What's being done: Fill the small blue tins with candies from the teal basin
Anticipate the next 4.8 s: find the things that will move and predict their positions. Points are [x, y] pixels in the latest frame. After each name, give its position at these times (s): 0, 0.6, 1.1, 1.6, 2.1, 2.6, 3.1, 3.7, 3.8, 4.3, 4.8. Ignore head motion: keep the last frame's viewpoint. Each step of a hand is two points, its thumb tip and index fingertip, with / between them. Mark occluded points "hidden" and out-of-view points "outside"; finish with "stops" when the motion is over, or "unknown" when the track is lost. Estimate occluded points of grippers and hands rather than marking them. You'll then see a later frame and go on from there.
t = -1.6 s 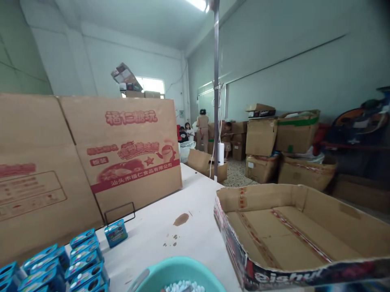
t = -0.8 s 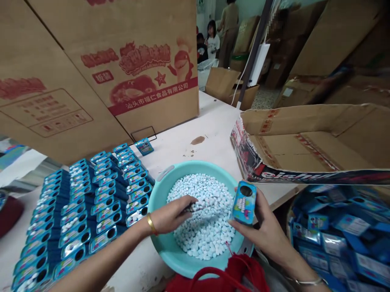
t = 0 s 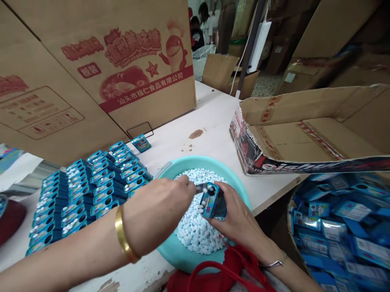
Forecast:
narrow metal scoop: [199, 189] [204, 210] [187, 209] [206, 192] [204, 211] [189, 204] [203, 193] [190, 182] [189, 181] [191, 188] [193, 198]
small blue tin: [212, 201] [225, 192] [223, 192] [215, 198] [230, 192] [226, 193] [214, 201] [218, 197] [218, 197] [219, 187] [215, 192]
left hand: [179, 196]/[189, 202] [196, 227]/[202, 222] [176, 217]/[186, 209] [185, 197]/[189, 204] [192, 216]/[198, 215] [178, 210]/[182, 206] [184, 196]/[188, 201] unknown
right hand: [211, 211]/[213, 183] [214, 204]/[229, 174] [216, 204]/[224, 174] [217, 209]/[215, 181] [211, 207]/[231, 175] [213, 206]/[226, 175] [205, 214]/[211, 182] [206, 211]/[218, 179] [206, 211]/[219, 178] [217, 194]/[225, 176] [219, 197]/[215, 184]

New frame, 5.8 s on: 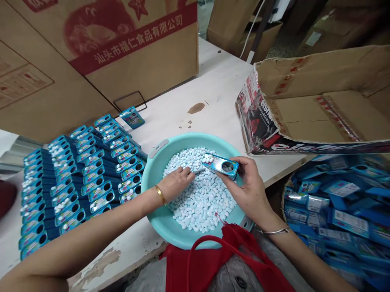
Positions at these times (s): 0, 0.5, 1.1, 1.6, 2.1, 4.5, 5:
narrow metal scoop: [197, 171] [201, 199] [195, 192] [207, 172] [187, 147] [171, 167] [136, 198]
small blue tin: [221, 166] [223, 165] [218, 168] [213, 175] [214, 168] [139, 124] [139, 124]
teal basin of candies: [195, 190] [195, 190] [195, 190] [195, 190] [195, 190] [195, 190] [207, 190]
left hand: [186, 179]/[190, 180] [192, 206]/[200, 206] [186, 202]/[191, 196] [191, 175]/[197, 177] [185, 163]/[179, 157] [173, 180]/[163, 176] [170, 209]/[148, 216]
right hand: [221, 174]/[230, 161] [220, 175]/[230, 162] [220, 175]/[227, 163] [220, 179]/[217, 167] [219, 175]/[227, 161] unknown

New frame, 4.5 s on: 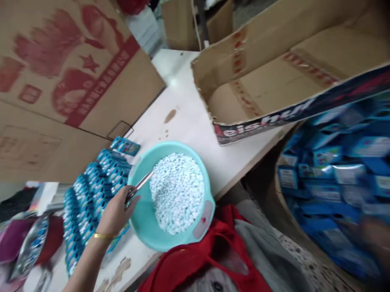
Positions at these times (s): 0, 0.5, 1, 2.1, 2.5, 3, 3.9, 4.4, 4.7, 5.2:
narrow metal scoop: [140, 185] [103, 221] [131, 213] [162, 189] [172, 181] [138, 181] [150, 164] [181, 200] [158, 191] [150, 173]
small blue tin: hidden hidden [260, 283] [211, 211] [197, 192] [172, 176] [174, 171] [178, 164] [177, 165] [176, 170]
teal basin of candies: [169, 195] [168, 199] [171, 192] [176, 190] stops
left hand: [141, 197]/[137, 194] [131, 224]/[120, 232] [138, 220]/[134, 227] [180, 205]/[186, 192] [166, 192]/[169, 182] [131, 190]/[137, 180] [140, 173]/[146, 171] [176, 208]/[182, 202] [147, 199]/[154, 193] [135, 183]/[141, 189]

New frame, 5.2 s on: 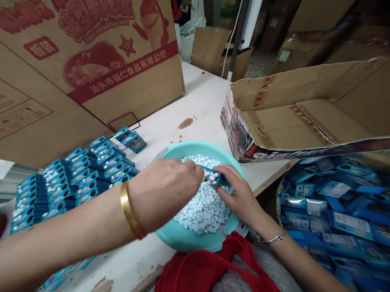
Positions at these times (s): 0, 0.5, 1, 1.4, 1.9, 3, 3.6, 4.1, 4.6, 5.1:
narrow metal scoop: [207, 173] [193, 173] [201, 208] [194, 176] [185, 162] [198, 175] [191, 176] [204, 213] [198, 176] [176, 158]
left hand: [189, 181]/[191, 188] [177, 179]/[184, 179] [190, 215]/[195, 209] [177, 181]/[185, 178] [171, 169]/[175, 171] [182, 180]/[188, 179] [176, 179]/[180, 181] [194, 221]/[197, 215] [183, 182]/[187, 182] [172, 171]/[172, 167]
right hand: [218, 184]/[211, 171] [219, 179]/[218, 167] [218, 179]/[219, 167] [219, 184]/[212, 170] [217, 181]/[215, 169] [219, 182]/[213, 169] [219, 177]/[220, 165] [218, 178]/[219, 166] [218, 184]/[211, 170] [217, 180]/[215, 168]

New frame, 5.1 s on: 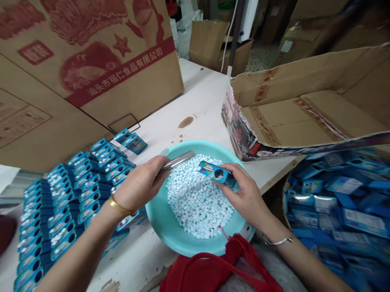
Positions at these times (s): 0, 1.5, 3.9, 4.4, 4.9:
narrow metal scoop: [178, 161] [140, 139] hidden hidden [198, 165]
small blue tin: [216, 174] [139, 151] hidden hidden hidden
left hand: [174, 174]/[174, 170] [137, 152]/[135, 142] unknown
right hand: [221, 182]/[218, 169] [210, 195]/[206, 182] [277, 168]/[269, 166] outside outside

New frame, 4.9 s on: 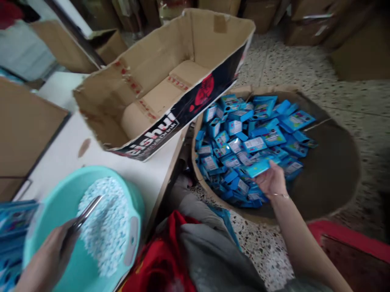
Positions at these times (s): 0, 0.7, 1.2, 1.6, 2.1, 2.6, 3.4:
narrow metal scoop: [85, 214] [76, 235] [96, 239] [112, 243] outside outside [112, 215]
small blue tin: [259, 168] [163, 212] [152, 209] [139, 209] [111, 233] [116, 238] [135, 215]
left hand: [78, 233]/[86, 220] [63, 265]/[75, 248] [111, 257]/[121, 232] [103, 266]/[110, 244] outside outside [100, 234]/[109, 226]
right hand: [268, 161]/[253, 159] [181, 202]/[165, 203] [158, 215]/[156, 197] [139, 229]/[149, 197] [119, 246]/[119, 220] [128, 243]/[118, 226] [127, 232]/[142, 199]

